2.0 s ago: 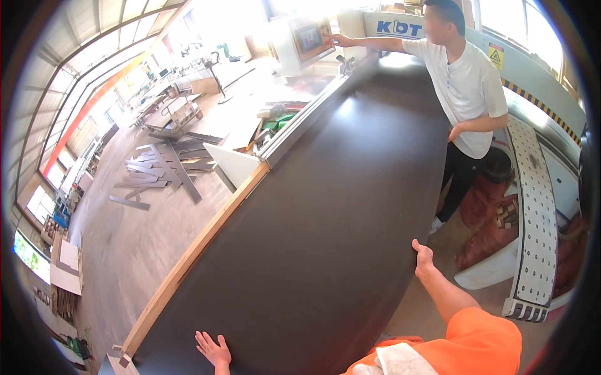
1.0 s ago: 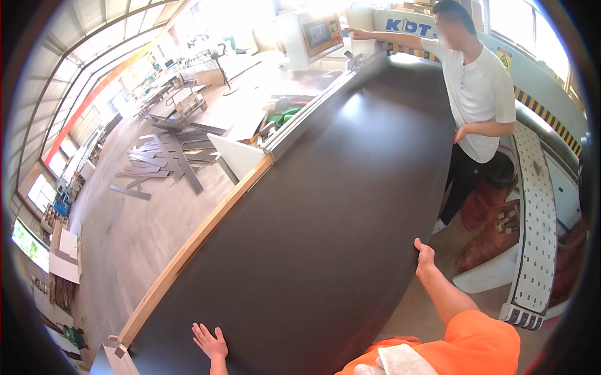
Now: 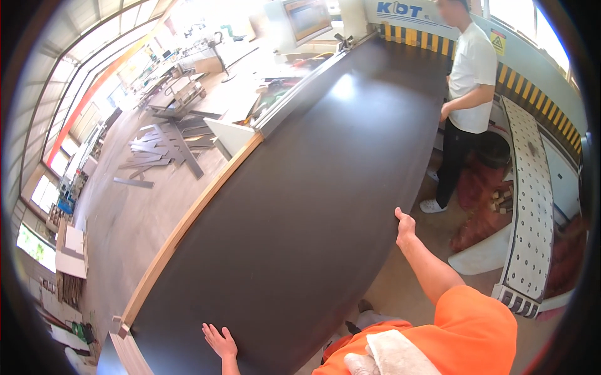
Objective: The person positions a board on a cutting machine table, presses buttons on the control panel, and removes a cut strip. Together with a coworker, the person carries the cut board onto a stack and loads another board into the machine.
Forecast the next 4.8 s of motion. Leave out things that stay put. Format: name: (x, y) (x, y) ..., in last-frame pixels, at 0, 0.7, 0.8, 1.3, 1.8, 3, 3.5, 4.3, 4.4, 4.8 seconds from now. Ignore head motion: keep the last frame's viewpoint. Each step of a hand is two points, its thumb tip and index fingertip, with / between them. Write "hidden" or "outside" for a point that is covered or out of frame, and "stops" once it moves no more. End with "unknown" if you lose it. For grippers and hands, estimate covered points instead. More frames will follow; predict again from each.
large black board: (305, 197) (241, 294) (239, 302) (204, 351) (200, 352) (211, 353) (213, 349) (215, 331) stops
left hand: (223, 329)/(208, 325) outside outside outside outside outside/(166, 363) outside/(168, 366) (152, 328)/(144, 316) (151, 325)/(143, 314) (148, 317)/(140, 307)
right hand: (397, 207)/(392, 212) (368, 280)/(363, 281) (354, 301)/(350, 301) outside/(312, 373) outside outside outside outside stops

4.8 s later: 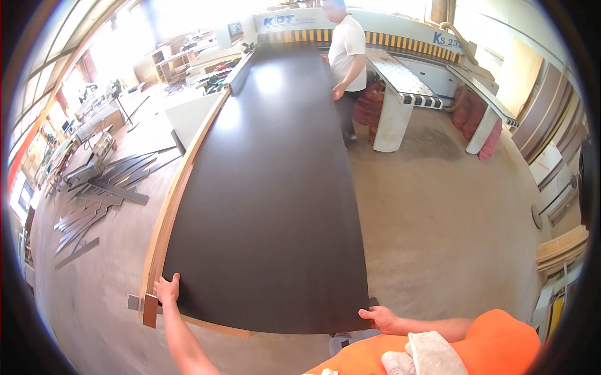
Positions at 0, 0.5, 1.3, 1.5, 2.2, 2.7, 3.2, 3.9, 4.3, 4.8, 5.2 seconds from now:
large black board: (272, 178) (278, 183) (343, 184) (363, 184) (442, 182) (480, 153) (480, 153) (480, 153) (334, 60) (330, 68) (330, 81)
left hand: (177, 275)/(159, 277) (181, 278)/(159, 277) (263, 325)/(242, 321) (284, 325)/(266, 323) (467, 284)/(462, 292) (494, 259)/(486, 265) (355, 205)/(349, 212) (307, 83)/(303, 85) (270, 68)/(263, 65) (261, 79)/(256, 81) (252, 100)/(246, 103)
right hand: (359, 310)/(355, 314) (368, 307)/(364, 313) (409, 314)/(397, 311) (419, 309)/(419, 303) (518, 240)/(512, 233) (470, 319)/(461, 321) (450, 217)/(445, 223) (364, 91)/(360, 95) (367, 79)/(366, 83) (380, 90)/(380, 95) (396, 106)/(393, 110)

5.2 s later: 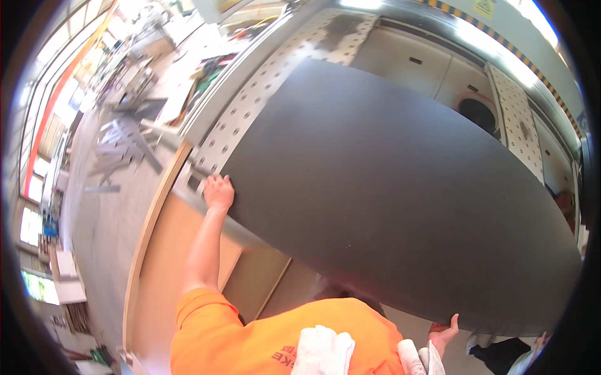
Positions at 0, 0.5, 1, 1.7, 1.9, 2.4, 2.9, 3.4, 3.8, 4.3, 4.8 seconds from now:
large black board: (399, 192) (357, 269) (328, 329) (345, 353) (339, 373) outside (385, 368) (327, 364) outside outside outside
left hand: (226, 176)/(217, 178) (197, 263)/(187, 259) (191, 346)/(182, 341) outside outside outside outside outside outside outside outside
right hand: (458, 313)/(453, 308) (446, 347)/(442, 345) (434, 371)/(430, 364) outside outside outside outside outside/(417, 369) outside/(404, 372) outside/(387, 372) outside

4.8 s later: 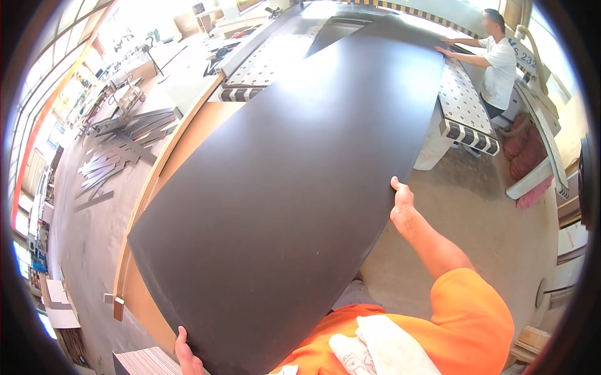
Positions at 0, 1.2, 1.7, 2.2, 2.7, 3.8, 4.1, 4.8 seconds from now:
large black board: (296, 178) (235, 230) (241, 220) (248, 218) (249, 219) (211, 234) (213, 227) (243, 163)
left hand: (179, 326)/(189, 324) (201, 350)/(212, 348) (143, 323)/(130, 322) (129, 310)/(121, 307) (147, 323)/(142, 323) (197, 358)/(200, 352) (193, 354)/(196, 354) (183, 353)/(182, 358)
right hand: (394, 176)/(387, 180) (342, 198)/(334, 203) (337, 174)/(330, 181) (341, 162)/(334, 172) (338, 161)/(330, 168) (335, 134)/(331, 144) (333, 136)/(326, 148) (326, 148)/(318, 156)

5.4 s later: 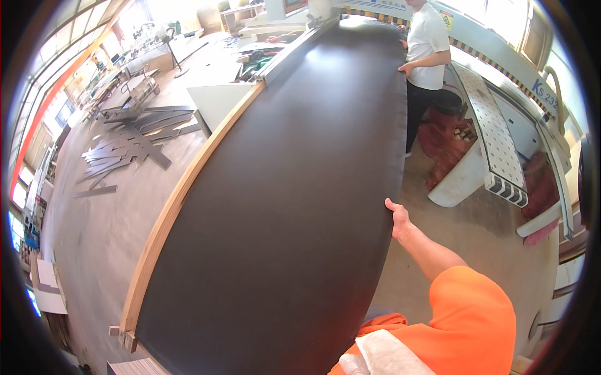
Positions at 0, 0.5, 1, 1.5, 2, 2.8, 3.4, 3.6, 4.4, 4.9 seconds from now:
large black board: (291, 202) (288, 201) (256, 255) (260, 239) (292, 198) (288, 199) (290, 199) (290, 197) (270, 224) (269, 247)
left hand: outside outside (185, 371)/outside (187, 373)/outside (183, 373)/outside (180, 373)/outside outside outside outside outside
right hand: (386, 198)/(375, 204) (386, 195)/(375, 201) (393, 189)/(382, 195) (393, 191)/(384, 195) (389, 197)/(378, 204) (386, 197)/(375, 203) (385, 196)/(374, 203) (385, 196)/(374, 202) (381, 196)/(372, 201) (383, 189)/(373, 195)

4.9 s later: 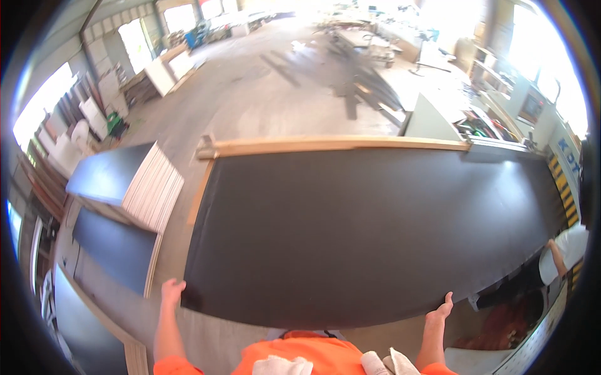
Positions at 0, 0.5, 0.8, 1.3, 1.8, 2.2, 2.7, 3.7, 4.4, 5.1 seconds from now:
large black board: (371, 230) (344, 237) (324, 237) (278, 243) (271, 245) (280, 231) (268, 237) (278, 229) (298, 232) (313, 227)
left hand: (183, 285)/(176, 282) (191, 291)/(191, 279) (192, 302)/(200, 289) (185, 320)/(193, 308) (155, 310)/(165, 303) (81, 273)/(86, 272) (45, 235)/(47, 237) (42, 260)/(41, 256) (157, 263)/(162, 262) (208, 162)/(207, 162)
right hand: (452, 292)/(443, 288) (413, 302)/(407, 299) (348, 319)/(345, 315) (256, 313)/(256, 311) (226, 308)/(225, 307) (238, 315)/(238, 314) (234, 315)/(235, 313) (234, 310)/(233, 309) (219, 305)/(224, 302) (222, 318)/(226, 314)

